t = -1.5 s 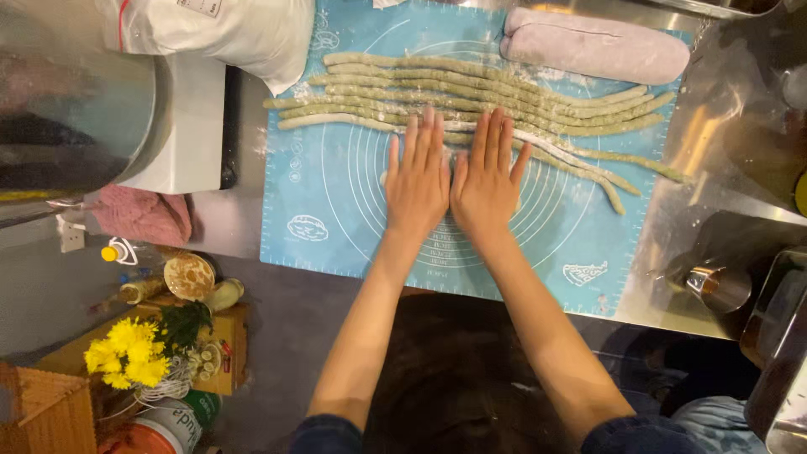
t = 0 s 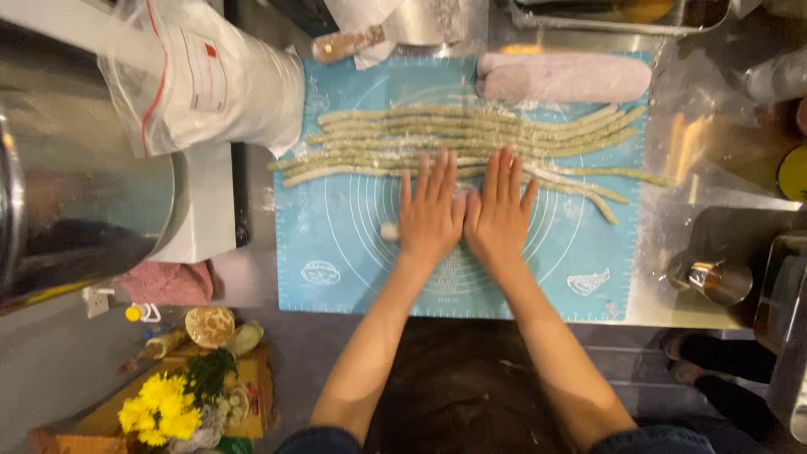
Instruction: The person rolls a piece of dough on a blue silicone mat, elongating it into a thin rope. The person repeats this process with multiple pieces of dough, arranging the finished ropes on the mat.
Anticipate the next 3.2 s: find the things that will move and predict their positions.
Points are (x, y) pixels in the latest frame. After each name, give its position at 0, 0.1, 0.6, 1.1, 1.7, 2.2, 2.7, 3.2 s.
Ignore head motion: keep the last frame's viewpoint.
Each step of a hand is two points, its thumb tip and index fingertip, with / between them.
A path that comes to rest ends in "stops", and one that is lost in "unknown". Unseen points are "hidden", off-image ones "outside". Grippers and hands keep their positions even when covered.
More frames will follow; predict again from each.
short pale green dough piece: (456, 230) (455, 237) (454, 248) (450, 246) (444, 277) (441, 276) (439, 276) (446, 270)
left hand: (460, 202)/(449, 164) (457, 210)/(446, 170) (444, 220)/(422, 181) (430, 226)/(408, 185) (426, 283)/(410, 243) (415, 288)/(396, 250) (411, 295)/(395, 262) (457, 238)/(445, 199)
right hand: (474, 210)/(498, 173) (473, 219)/(496, 182) (476, 229)/(500, 194) (476, 230)/(499, 195) (472, 264)/(493, 226) (474, 263)/(495, 226) (475, 276)/(494, 239) (463, 235)/(486, 199)

